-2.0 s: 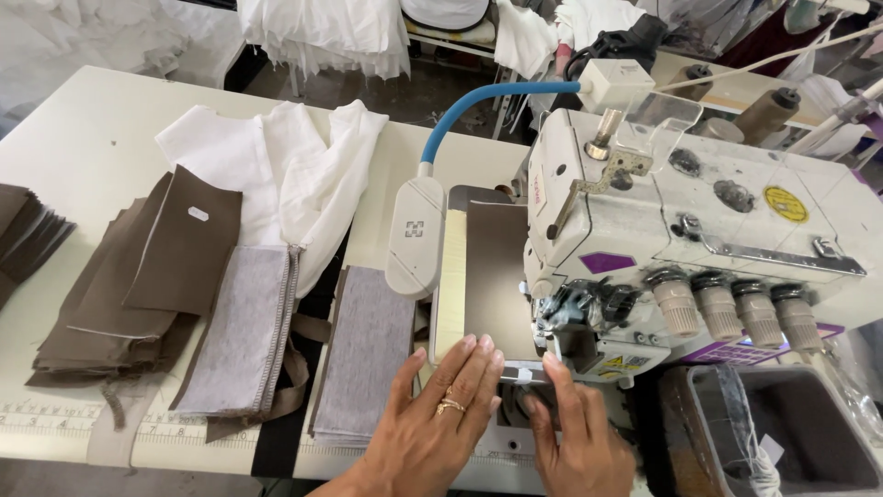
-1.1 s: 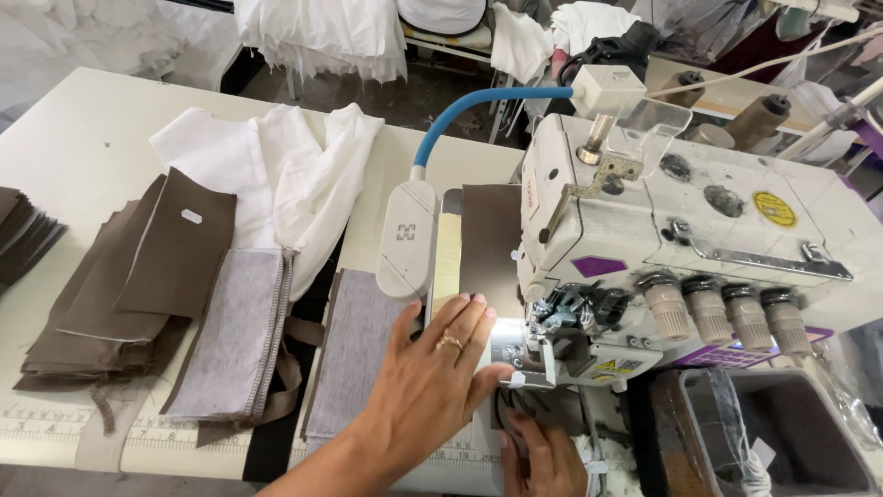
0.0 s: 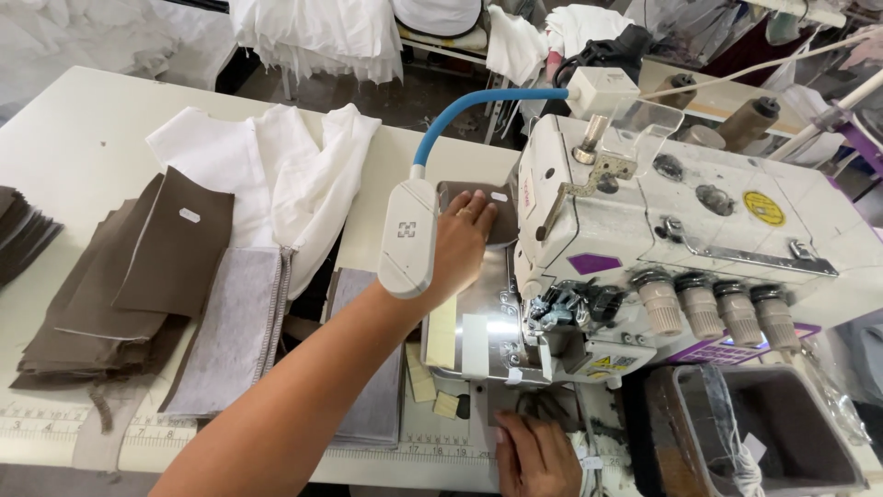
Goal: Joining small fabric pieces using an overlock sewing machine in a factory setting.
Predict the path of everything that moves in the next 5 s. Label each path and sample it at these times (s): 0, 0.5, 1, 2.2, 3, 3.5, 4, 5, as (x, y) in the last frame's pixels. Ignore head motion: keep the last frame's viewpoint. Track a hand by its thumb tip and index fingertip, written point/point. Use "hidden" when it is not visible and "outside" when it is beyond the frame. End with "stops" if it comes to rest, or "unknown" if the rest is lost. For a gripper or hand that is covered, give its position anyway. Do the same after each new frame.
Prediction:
brown fabric piece with grey backing: (486, 214) (476, 209) (213, 214) (222, 339) stops
brown fabric piece with grey backing: (371, 380) (371, 380) (371, 380) (371, 380) (360, 358) (350, 337) outside (507, 422)
left hand: (475, 251)/(497, 207) (454, 219)/(474, 209) (193, 193)/(222, 187) (320, 425)/(341, 414) (314, 434)/(345, 410) (329, 397)/(343, 389) outside/(487, 496) (506, 414)/(496, 366)
right hand: (503, 429)/(500, 412) (504, 425)/(502, 410) (509, 420)/(502, 408) (504, 416)/(498, 408) (503, 421)/(495, 416) (505, 427)/(496, 419) outside/(457, 486) (513, 460)/(511, 428)

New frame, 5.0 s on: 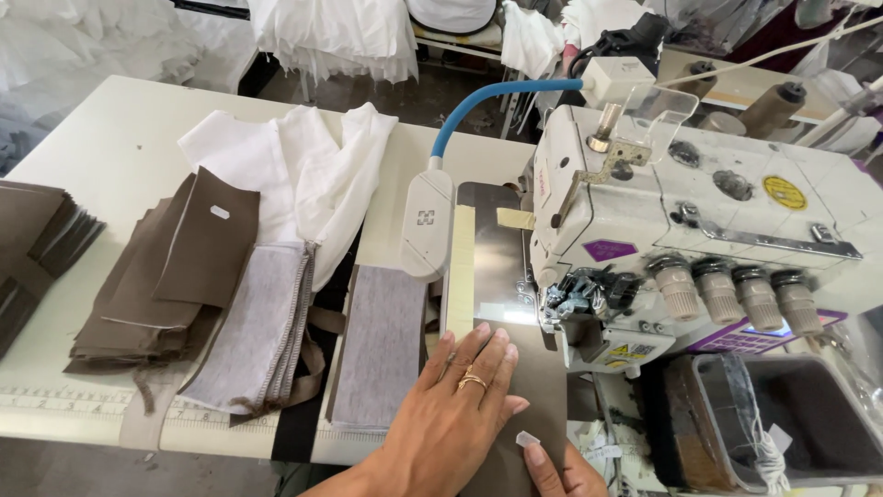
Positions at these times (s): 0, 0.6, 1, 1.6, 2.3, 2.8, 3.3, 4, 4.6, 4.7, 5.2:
brown fabric piece with grey backing: (524, 407) (527, 403) (527, 400) (522, 384) (519, 380) (520, 379) (515, 368) (514, 346) (514, 336) stops
left hand: (524, 398)/(513, 351) (526, 391)/(515, 346) (524, 393)/(519, 351) (520, 369)/(517, 328) (519, 415)/(512, 368) (519, 409)/(510, 364) (511, 388)/(507, 347) (509, 349)/(504, 313) (517, 416)/(512, 364) stops
right hand: (531, 445)/(529, 416) (535, 443)/(524, 412) (538, 450)/(527, 436) (533, 426)/(520, 410) (537, 446)/(524, 427) (538, 450)/(523, 455) (532, 433)/(512, 455) (542, 404)/(516, 432) (542, 411)/(514, 432) (539, 412)/(515, 445) (537, 410)/(524, 456)

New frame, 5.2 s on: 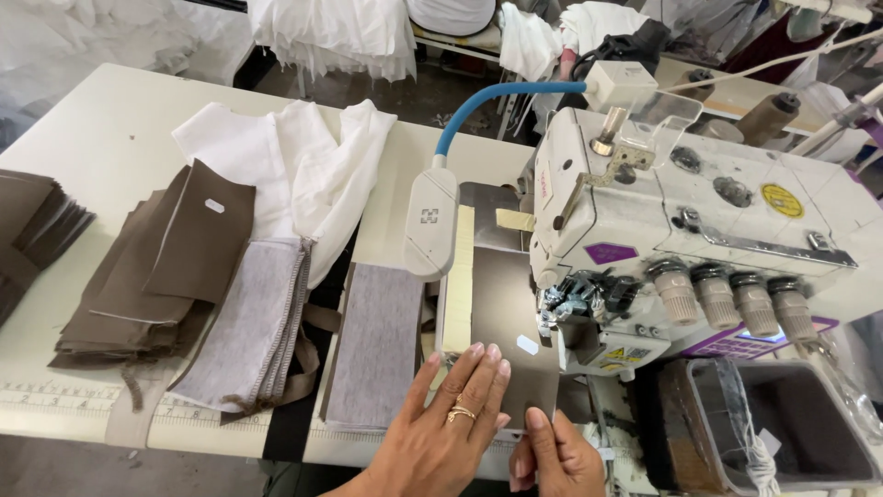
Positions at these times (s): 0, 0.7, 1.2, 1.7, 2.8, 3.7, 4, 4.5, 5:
brown fabric piece with grey backing: (513, 337) (510, 319) (508, 306) (508, 304) (505, 284) (506, 279) (506, 270) (503, 262) (505, 249)
left hand: (510, 415)/(508, 366) (502, 380)/(502, 338) (493, 398)/(512, 354) (485, 418)/(509, 366) (515, 383)/(507, 333) (512, 397)/(511, 350) (519, 391)/(510, 342) (522, 390)/(508, 336) (532, 376)/(504, 315)
right hand: (533, 413)/(520, 459) (540, 391)/(522, 435) (541, 392)/(524, 425) (534, 410)/(548, 371) (536, 389)/(551, 354) (534, 389)/(555, 357) (532, 393)/(556, 360) (513, 418)/(533, 395) (512, 415)/(533, 392)

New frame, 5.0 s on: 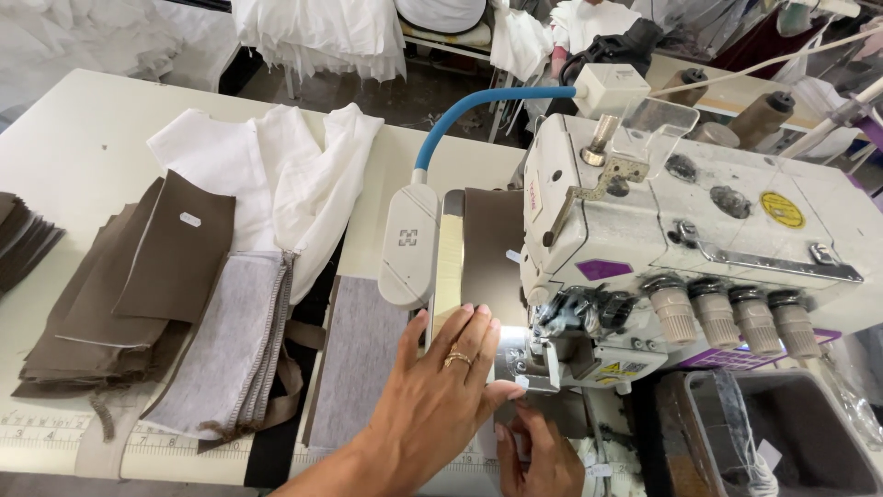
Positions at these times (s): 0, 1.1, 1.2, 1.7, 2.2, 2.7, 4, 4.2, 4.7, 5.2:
brown fabric piece with grey backing: (494, 258) (494, 209) (493, 205) (395, 272) (461, 400) (516, 445) (251, 333) (268, 332) (271, 323) (244, 336)
left hand: (523, 390)/(494, 326) (479, 220)/(485, 221) (475, 207)/(458, 220) (393, 269)/(397, 250) (435, 416)/(445, 389) (499, 457)/(505, 435) (213, 249)/(245, 259) (239, 278)/(240, 259) (261, 263)/(256, 228) (352, 444)/(359, 413)
right hand: (504, 426)/(525, 403) (500, 421)/(505, 398) (503, 419)/(506, 395) (499, 416)/(505, 395) (485, 422)/(495, 371) (537, 436)/(511, 412) (478, 433)/(474, 411) (492, 426)/(484, 411) (479, 431)/(472, 421) (472, 444)/(465, 431)

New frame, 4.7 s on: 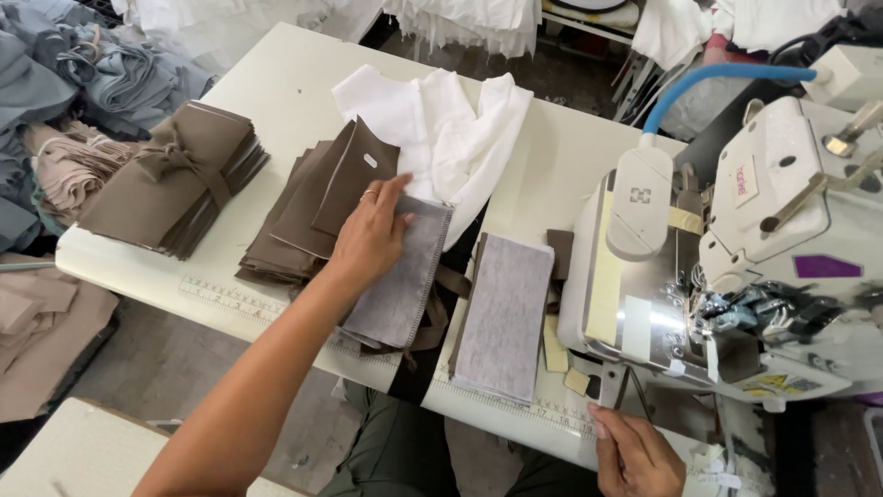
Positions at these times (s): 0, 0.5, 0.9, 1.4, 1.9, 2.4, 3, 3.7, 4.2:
brown fabric piece with grey backing: (504, 316) (504, 316) (501, 320) (501, 320) (597, 461) (674, 423) (664, 423) (660, 418) (660, 416)
left hand: (407, 216)/(408, 181) (477, 400)/(488, 373) (460, 380)/(479, 373) (449, 380)/(476, 369) outside/(618, 492) (678, 443)/(687, 385) (678, 420)/(669, 363) (673, 432)/(668, 371) (669, 429)/(666, 371)
right hand: (599, 420)/(593, 409) (591, 431)/(585, 417) (592, 431)/(585, 417) (592, 433)/(586, 417) (605, 484)/(607, 438) (640, 465)/(633, 437) (652, 451)/(624, 423) (643, 463)/(622, 448) (643, 463)/(623, 437)

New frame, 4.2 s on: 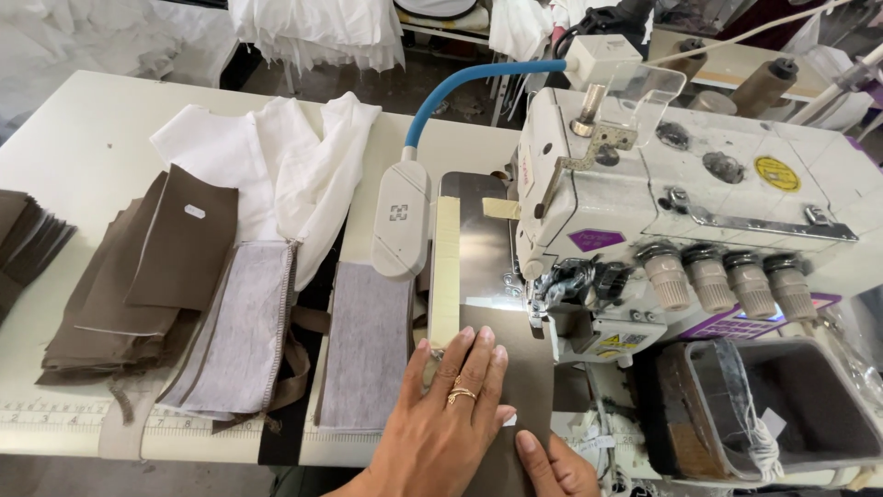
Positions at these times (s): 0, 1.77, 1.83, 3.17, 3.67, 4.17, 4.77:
brown fabric piece with grey backing: (512, 392) (502, 366) (503, 364) (501, 321) (504, 320) (504, 319) (499, 296)
left hand: (515, 403)/(503, 351) (503, 404)/(498, 353) (502, 400)/(498, 351) (508, 412)/(504, 362) (513, 417)/(500, 361) (516, 410)/(502, 353) (515, 387)/(495, 330)
right hand: (522, 437)/(507, 417) (521, 448)/(511, 484) (520, 447)/(511, 483) (526, 398)/(509, 442) (528, 404)/(513, 445) (528, 403)/(517, 454) (531, 377)/(520, 436)

